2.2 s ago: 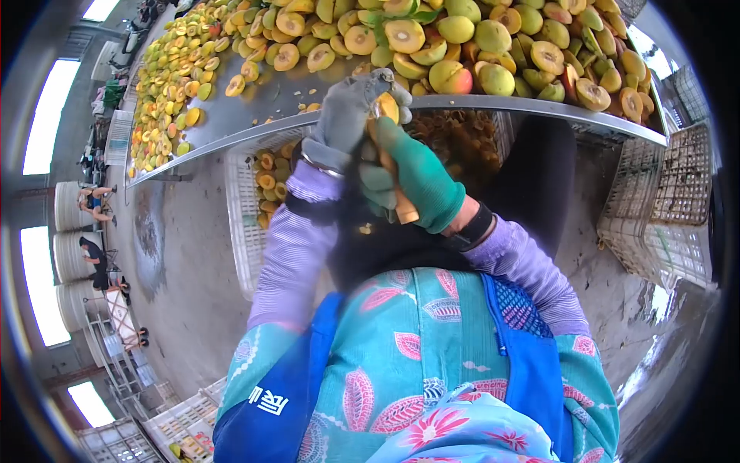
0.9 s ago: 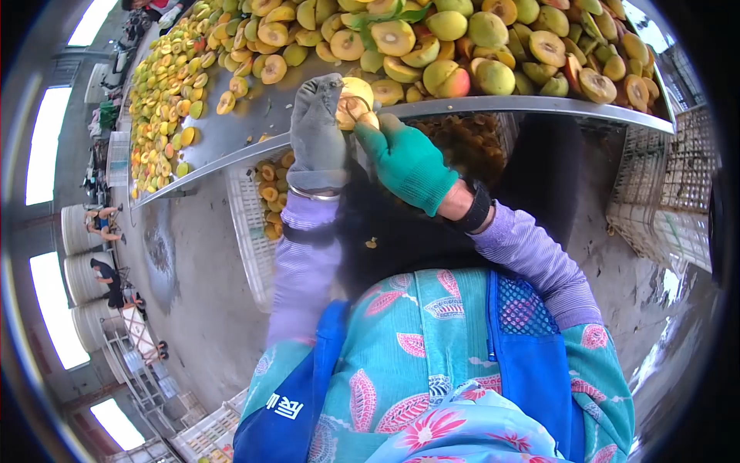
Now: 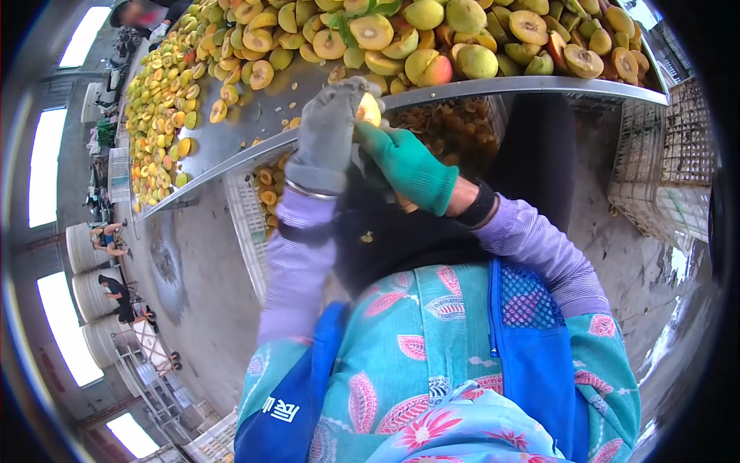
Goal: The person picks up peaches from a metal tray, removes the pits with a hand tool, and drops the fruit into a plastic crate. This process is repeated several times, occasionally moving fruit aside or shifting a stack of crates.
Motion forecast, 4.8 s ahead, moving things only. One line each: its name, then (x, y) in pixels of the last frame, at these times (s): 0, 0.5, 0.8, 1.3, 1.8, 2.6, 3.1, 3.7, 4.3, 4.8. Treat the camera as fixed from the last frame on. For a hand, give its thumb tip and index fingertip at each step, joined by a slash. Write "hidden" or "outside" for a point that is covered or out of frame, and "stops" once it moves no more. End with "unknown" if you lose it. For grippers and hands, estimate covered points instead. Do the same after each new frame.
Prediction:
wooden-handled pitting tool: (387, 174) (389, 167) (399, 149) (357, 108) (366, 126) (382, 198) (379, 194) (403, 77) (371, 122) (378, 113)
yellow peach half: (367, 110) (261, 175) hidden hidden hidden hidden hidden hidden hidden hidden
yellow peach half: (330, 44) (330, 44) (329, 58) (329, 92) (356, 101) (372, 109) (280, 151) hidden hidden hidden
yellow peach half: hidden hidden hidden hidden hidden hidden hidden (323, 25) (358, 96) (365, 87)
left hand: (358, 83)/(373, 89) (268, 135)/(269, 132) (334, 48)/(318, 24) (327, 95)/(329, 76) (325, 81)/(345, 79) (359, 79)/(367, 77) (272, 137)/(298, 129) (333, 27)/(310, 16) (333, 84)/(340, 78) (327, 70)/(343, 66)
right hand: (357, 120)/(350, 155) (373, 125)/(370, 160) (390, 108)/(379, 126) (349, 115)/(368, 119) (352, 132)/(357, 144) (355, 129)/(347, 165) (352, 148)/(357, 191) (393, 78)/(396, 101) (357, 126)/(365, 139) (366, 115)/(370, 124)

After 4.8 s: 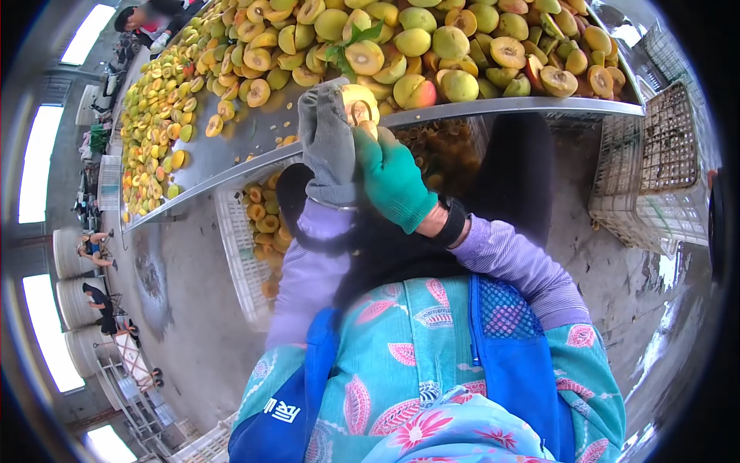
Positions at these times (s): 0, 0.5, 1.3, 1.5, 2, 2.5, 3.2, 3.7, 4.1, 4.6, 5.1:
wooden-handled pitting tool: (369, 131) (362, 152) (346, 208) (397, 182) (343, 135) (315, 132) (340, 195) (378, 189) (353, 117) (338, 131) (347, 135)
yellow peach half: (358, 106) (367, 120) (294, 151) (260, 217) hidden hidden hidden hidden hidden hidden hidden
yellow-green peach half: (214, 125) (214, 125) (214, 125) (214, 125) (227, 118) (303, 114) (332, 116) (123, 126) hidden hidden hidden
yellow peach half: (258, 93) (258, 93) (258, 93) (258, 93) (258, 93) (258, 93) (258, 93) (258, 93) (266, 92) (323, 115) (335, 115)
left hand: (326, 89)/(341, 87) (336, 102)/(345, 100) (254, 138)/(281, 121) (249, 177)/(248, 178) (234, 116)/(228, 109) (274, 101)/(288, 93) (296, 82)/(326, 86) (225, 134)/(228, 138) (276, 94)/(274, 88) (292, 95)/(308, 88) (302, 87)/(326, 88)
right hand: (358, 132)/(361, 141) (363, 147)/(358, 145) (330, 156)/(334, 201) (384, 148)/(379, 172) (326, 129)/(337, 145) (305, 141)/(320, 141) (322, 130)/(318, 178) (363, 150)/(359, 180) (340, 112)/(343, 133) (327, 136)/(345, 143) (335, 141)/(349, 156)

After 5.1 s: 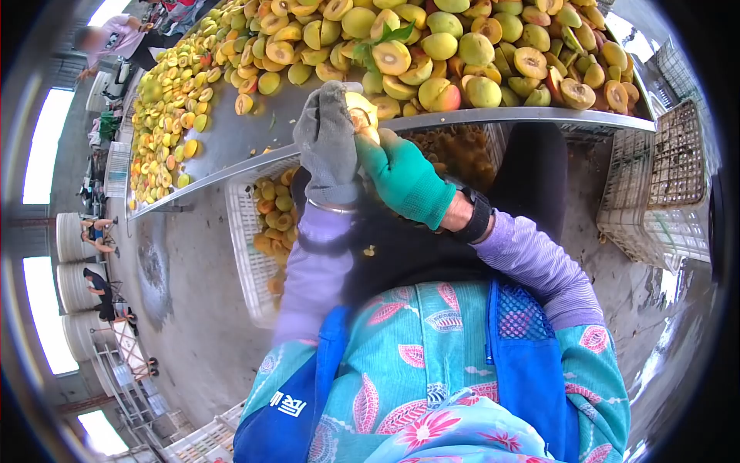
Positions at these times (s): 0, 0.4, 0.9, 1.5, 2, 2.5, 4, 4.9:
wooden-handled pitting tool: (370, 137) (374, 139) (387, 175) hidden hidden (422, 147) (390, 135) (398, 114)
yellow peach half: (361, 116) (366, 97) (368, 103) (371, 109) (378, 108) (387, 107) (383, 44) (367, 55)
left hand: (330, 86)/(352, 89) (342, 72)/(359, 71) (361, 61)/(370, 65) (346, 85)/(355, 82) (386, 73)/(392, 59) (368, 72)/(392, 75) (366, 50)/(382, 56) (336, 25)/(381, 34)
right hand: (359, 142)/(370, 158) (359, 118)/(349, 149) (366, 105)/(349, 145) (369, 127)/(367, 156) (379, 107)/(361, 133) (388, 114)/(396, 150) (370, 73)/(372, 109) (380, 67)/(390, 100)

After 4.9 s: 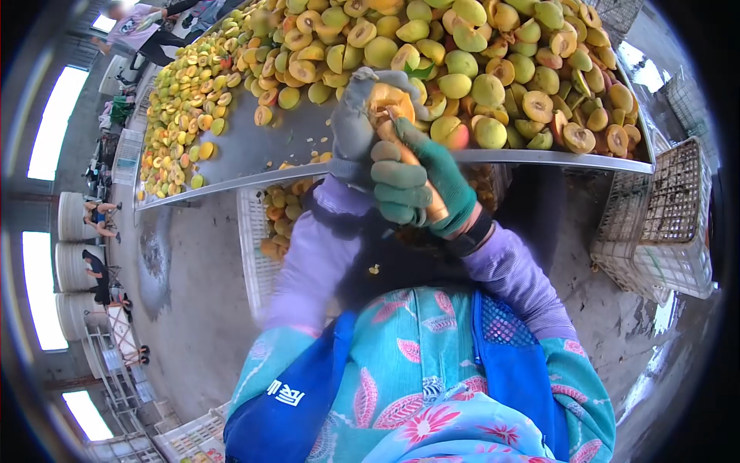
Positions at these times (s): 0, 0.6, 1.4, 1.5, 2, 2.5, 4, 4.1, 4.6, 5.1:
wooden-handled pitting tool: (413, 168) (403, 171) (401, 197) (401, 196) (566, 103) hidden hidden hidden hidden (535, 98)
yellow peach half: (391, 106) (365, 122) (383, 135) (378, 133) hidden hidden hidden hidden hidden hidden
orange-yellow peach half: hidden hidden hidden hidden hidden hidden (360, 22) (352, 22) (308, 75) (376, 117)
left hand: (366, 76)/(405, 86) (338, 93)/(375, 93) (359, 106)/(391, 105) (347, 104)/(386, 105) (247, 204)/(244, 202) outside (373, 35)/(360, 19) (346, 25)/(330, 16) (304, 56)/(303, 57) (399, 122)/(388, 97)
right hand: (401, 122)/(408, 157) (389, 156)/(391, 185) (375, 155)/(384, 193) (383, 169)/(388, 202) (566, 64)/(543, 83) unknown

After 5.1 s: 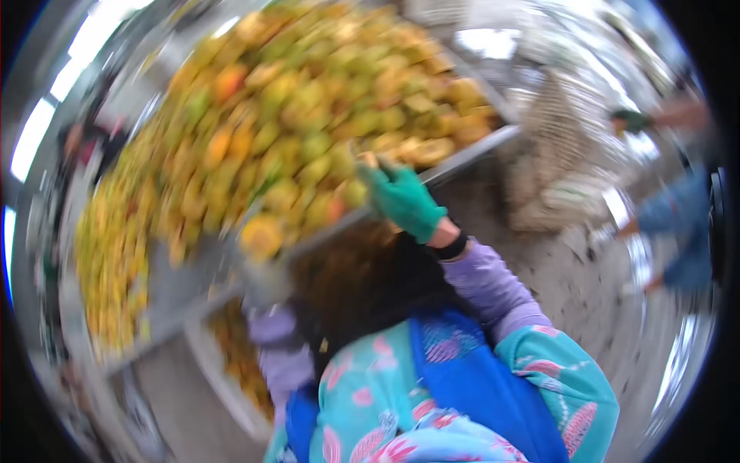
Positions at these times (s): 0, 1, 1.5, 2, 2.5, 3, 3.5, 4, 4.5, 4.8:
wooden-handled pitting tool: (370, 162) (301, 240) (307, 242) (324, 257) (318, 284) (314, 269) (283, 247) (281, 251) (285, 260) (304, 289)
orange-yellow peach half: (261, 237) (278, 237) (294, 231) (303, 210) (262, 254) hidden hidden hidden hidden hidden
orange peach half: hidden (249, 231) (249, 231) (249, 231) (252, 225) (254, 220) (250, 242) (265, 249) (270, 253) (279, 245)
left hand: (279, 235)/(264, 216) (261, 227)/(275, 214) (276, 218)/(286, 215) (296, 189)/(316, 201) (239, 254)/(250, 242) (265, 230)/(246, 215) (261, 243)/(252, 236) (274, 247)/(253, 233) (261, 241)/(261, 232) (265, 230)/(272, 225)
right hand: (357, 168)/(360, 183) (297, 251)/(309, 245) (295, 241)/(301, 255) (302, 222)/(305, 246) (291, 250)/(285, 277) (291, 248)/(301, 268) (277, 255)/(291, 254) (278, 264)/(298, 256) (276, 267)/(292, 269) (283, 257)/(287, 281)

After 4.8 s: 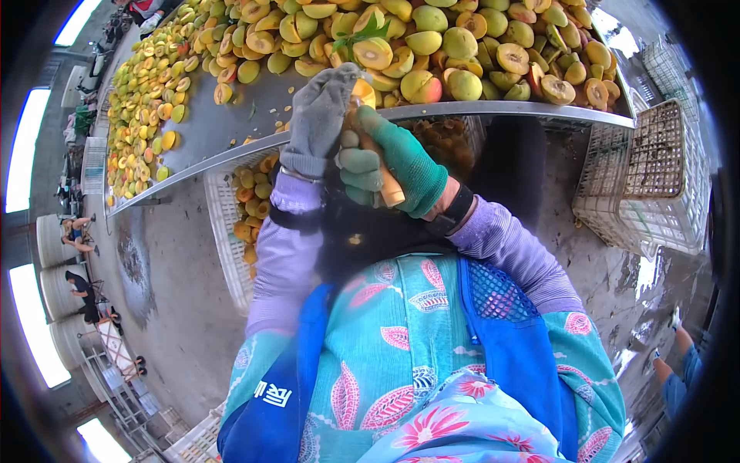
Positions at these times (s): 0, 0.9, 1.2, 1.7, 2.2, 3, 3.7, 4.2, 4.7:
wooden-handled pitting tool: (376, 162) (401, 155) (436, 132) (373, 112) (367, 113) (371, 105) (372, 141) (367, 139) (383, 165)
yellow peach half: (372, 52) (372, 52) (357, 61) (351, 95) (355, 92) (366, 82) (368, 80) (353, 80) (235, 179)
left hand: (347, 74)/(357, 73) (296, 104)/(287, 86) (362, 65)/(346, 48) (353, 96)/(344, 72) (332, 79)/(344, 72) (353, 63)/(363, 60) (373, 71)/(381, 70) (336, 55)/(366, 63) (218, 157)/(231, 148)
right hand: (362, 111)/(357, 143) (394, 119)/(386, 144) (431, 94)/(421, 118) (363, 119)/(381, 128) (357, 111)/(358, 133) (360, 105)/(364, 121) (355, 94)/(342, 119) (348, 92)/(343, 122) (358, 125)/(365, 161)

